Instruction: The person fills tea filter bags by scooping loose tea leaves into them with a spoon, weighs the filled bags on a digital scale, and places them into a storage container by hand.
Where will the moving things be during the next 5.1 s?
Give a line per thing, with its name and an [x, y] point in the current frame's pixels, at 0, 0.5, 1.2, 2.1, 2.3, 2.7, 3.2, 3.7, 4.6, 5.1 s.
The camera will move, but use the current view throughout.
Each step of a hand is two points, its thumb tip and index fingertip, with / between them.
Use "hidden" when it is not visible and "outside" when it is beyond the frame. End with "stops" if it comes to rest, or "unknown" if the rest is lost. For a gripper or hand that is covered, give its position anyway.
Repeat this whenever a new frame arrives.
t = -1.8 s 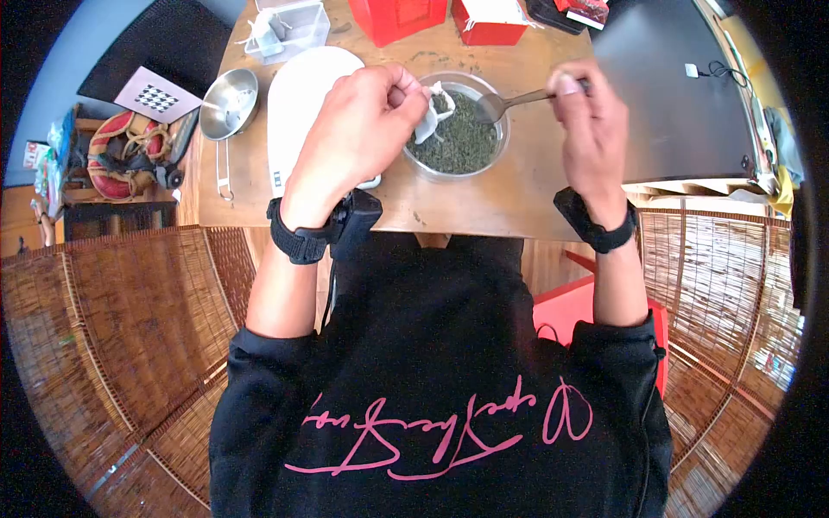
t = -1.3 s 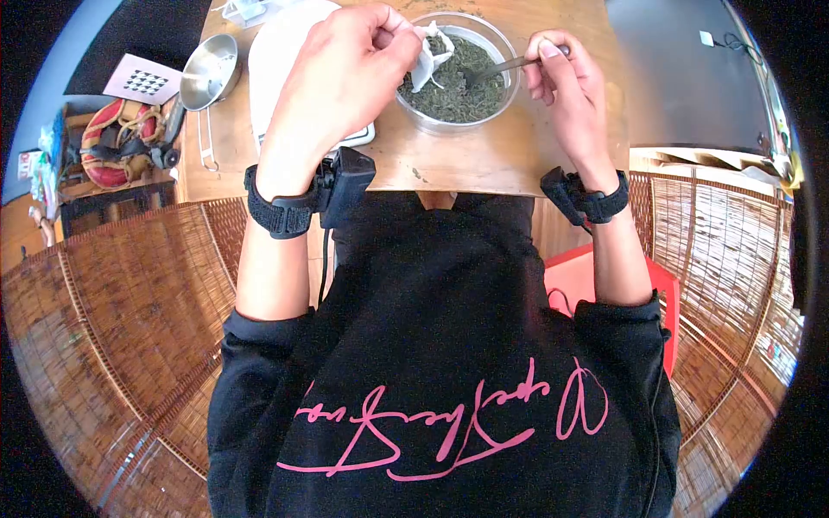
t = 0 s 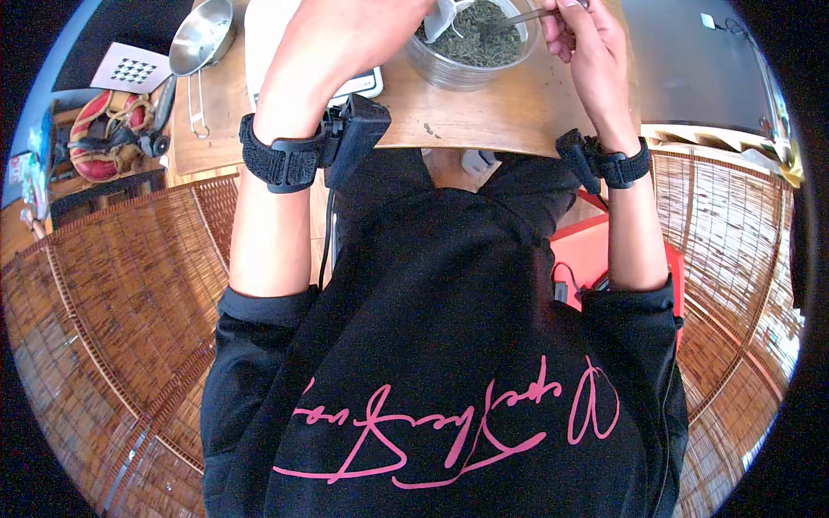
metal spoon: [523, 18] [522, 20] [520, 18] [527, 15] [535, 10] outside outside outside outside outside
white tea filter bag: [440, 18] [440, 20] [446, 25] [439, 4] outside [459, 2] [463, 13] [471, 13] [474, 17] outside
left hand: outside/[421, 4] outside/[415, 3] outside/[425, 3] outside outside outside outside outside outside outside
right hand: outside/[547, 9] outside/[548, 10] outside/[542, 6] outside/[543, 2] outside outside outside outside outside outside

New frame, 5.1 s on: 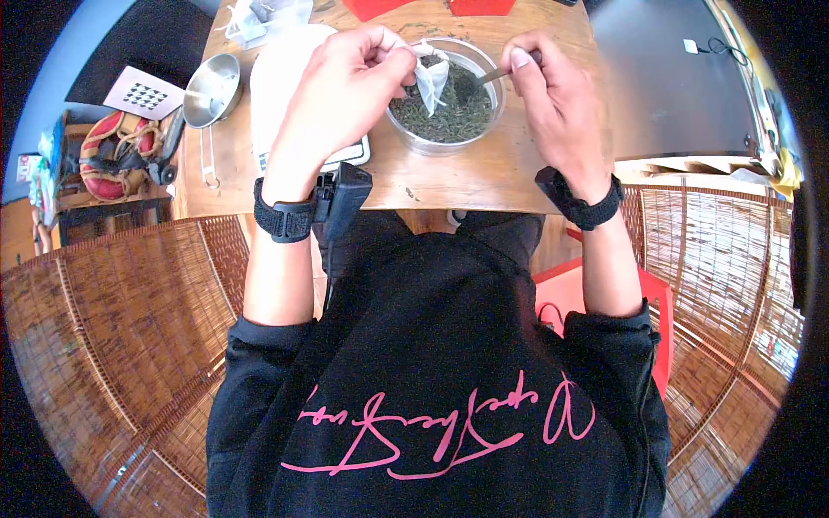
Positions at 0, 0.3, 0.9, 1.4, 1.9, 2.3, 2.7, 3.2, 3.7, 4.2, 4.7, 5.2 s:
metal spoon: [494, 75] [497, 83] [543, 44] [515, 51] [526, 47] [489, 88] [508, 77] [531, 36] [504, 29] [498, 61] [508, 67] [529, 43]
left hand: [405, 54]/[409, 67] [402, 54]/[407, 66] [422, 59]/[412, 73] [427, 65]/[416, 73] [422, 67]/[413, 75] [406, 62]/[400, 68] [404, 56]/[400, 68] [417, 72]/[413, 77] [414, 72]/[411, 75] [415, 68]/[417, 74] [400, 69]/[405, 75] [414, 76]/[412, 78]
right hand: [512, 53]/[504, 57] [538, 59]/[520, 66] [629, 36]/[601, 34] [577, 44]/[551, 42] [598, 38]/[568, 34] [507, 68]/[498, 79] [564, 49]/[544, 58] [596, 26]/[570, 28] [574, 16]/[549, 25] [540, 44]/[528, 54] [551, 52]/[537, 63] [641, 40]/[607, 44]

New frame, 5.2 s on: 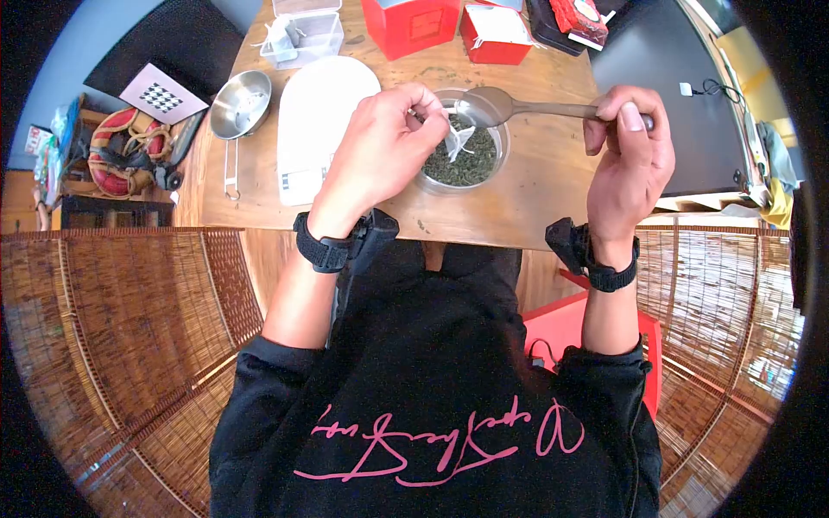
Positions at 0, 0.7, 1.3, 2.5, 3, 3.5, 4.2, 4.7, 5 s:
metal spoon: [547, 109] [540, 107] [499, 153] stops
white tea filter bag: [456, 137] [450, 126] [461, 119] [464, 122] [463, 128] [462, 146] [302, 114] [288, 94] [288, 94]
left hand: [440, 120]/[438, 121] [433, 115]/[429, 118] [449, 107]/[443, 117] [463, 127]/[453, 103] [478, 140]/[475, 112] [484, 149]/[479, 126] [306, 135]/[293, 112] [343, 207]/[332, 171] [338, 215]/[330, 174]
right hand: [632, 102]/[605, 105] [587, 100]/[570, 103] [500, 143]/[508, 129] [492, 116]/[491, 111] [502, 119]/[504, 108] [508, 128]/[510, 121] [637, 148]/[621, 142] [599, 171]/[586, 174] [572, 197]/[562, 208]

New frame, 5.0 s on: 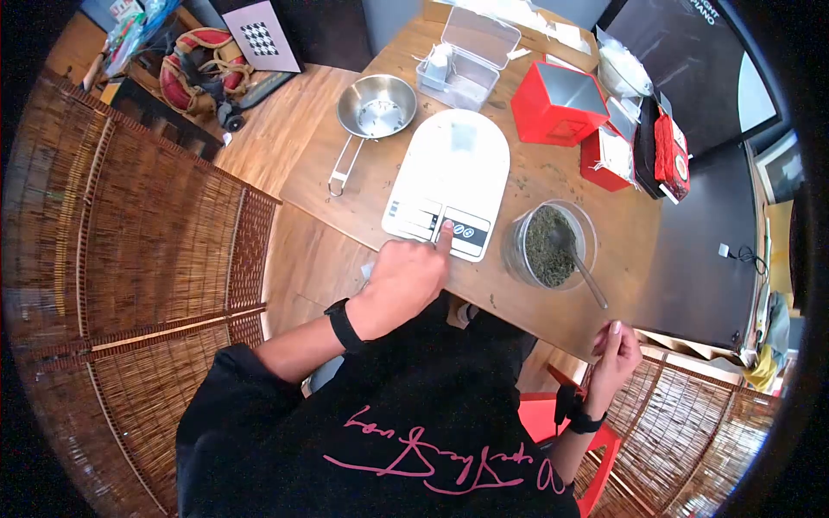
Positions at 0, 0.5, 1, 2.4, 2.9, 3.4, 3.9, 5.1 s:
white tea filter bag: [462, 137] [462, 137] [467, 151] [443, 61] [439, 66] [430, 68] stops
left hand: [434, 261]/[442, 222] [435, 246]/[440, 211] [461, 176]/[471, 139] [441, 65]/[435, 36] [436, 83]/[425, 52] [608, 103]/[608, 85] [614, 162]/[616, 154] [605, 163]/[606, 160]
right hand: [615, 322]/[603, 327] [511, 355]/[518, 348] [489, 351]/[537, 331] [473, 340]/[510, 323] [476, 340]/[506, 321] unknown

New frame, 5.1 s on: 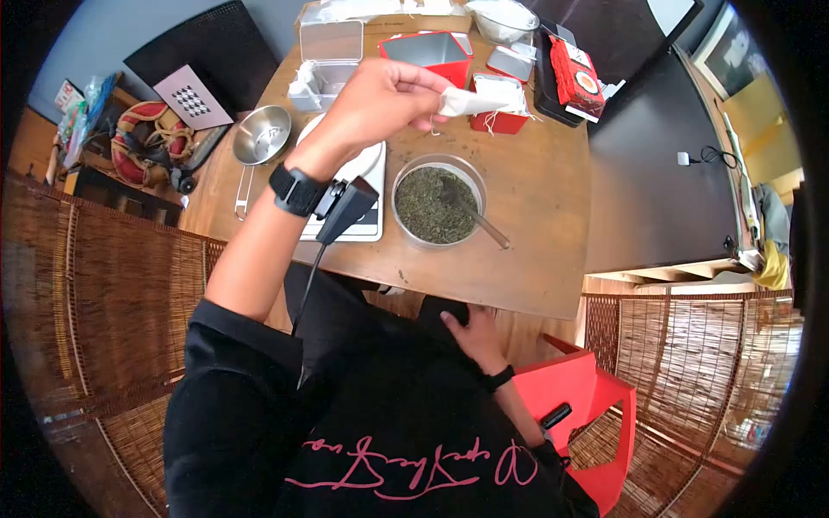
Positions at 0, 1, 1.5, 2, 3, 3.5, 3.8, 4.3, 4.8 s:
metal spoon: [475, 215] [475, 215] [475, 215] [475, 215] [475, 215] [477, 203] [441, 190] [442, 205] [441, 200]
white tea filter bag: [469, 102] [428, 237] [432, 226] [421, 233] [391, 200] [402, 187] stops
left hand: [439, 99]/[447, 97] [399, 235]/[398, 228] [418, 236]/[418, 227] [399, 272]/[422, 201] [395, 230]/[396, 200] [406, 210]/[404, 179] stops
right hand: [444, 315]/[465, 287] [424, 251]/[423, 265] [436, 239]/[444, 251] [428, 253]/[437, 256] [506, 220]/[529, 211] [477, 209]/[478, 196] [457, 179]/[451, 178] [451, 180]/[452, 193] [440, 176]/[451, 185]

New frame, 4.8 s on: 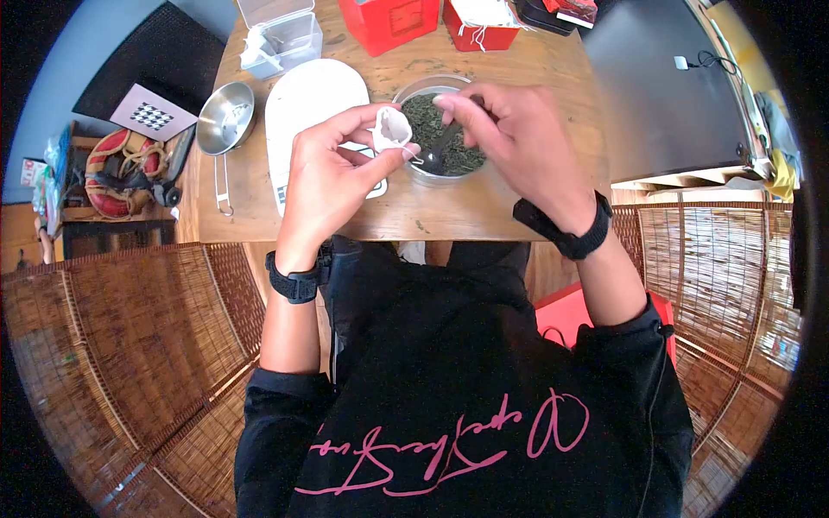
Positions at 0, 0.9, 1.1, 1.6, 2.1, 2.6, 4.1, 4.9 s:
metal spoon: [448, 132] [497, 115] [495, 118] [519, 90] [532, 66] [520, 72] [488, 110] [518, 109]
white tea filter bag: [391, 129] [413, 108] [414, 105] [420, 105] [434, 107] [433, 112] [427, 114] [416, 104]
left hand: [407, 151]/[397, 111] [424, 133]/[406, 111] [426, 131]/[409, 111] [428, 130]/[411, 107] [441, 133]/[423, 102] [444, 135]/[422, 104] [416, 104]/[406, 113] [405, 95]/[402, 107]
right hand: [444, 103]/[458, 113] [521, 95]/[506, 107] [527, 98]/[507, 107] [591, 72]/[566, 75] [608, 37]/[577, 40] [578, 33]/[554, 41] [508, 93]/[502, 97] [573, 90]/[551, 97]

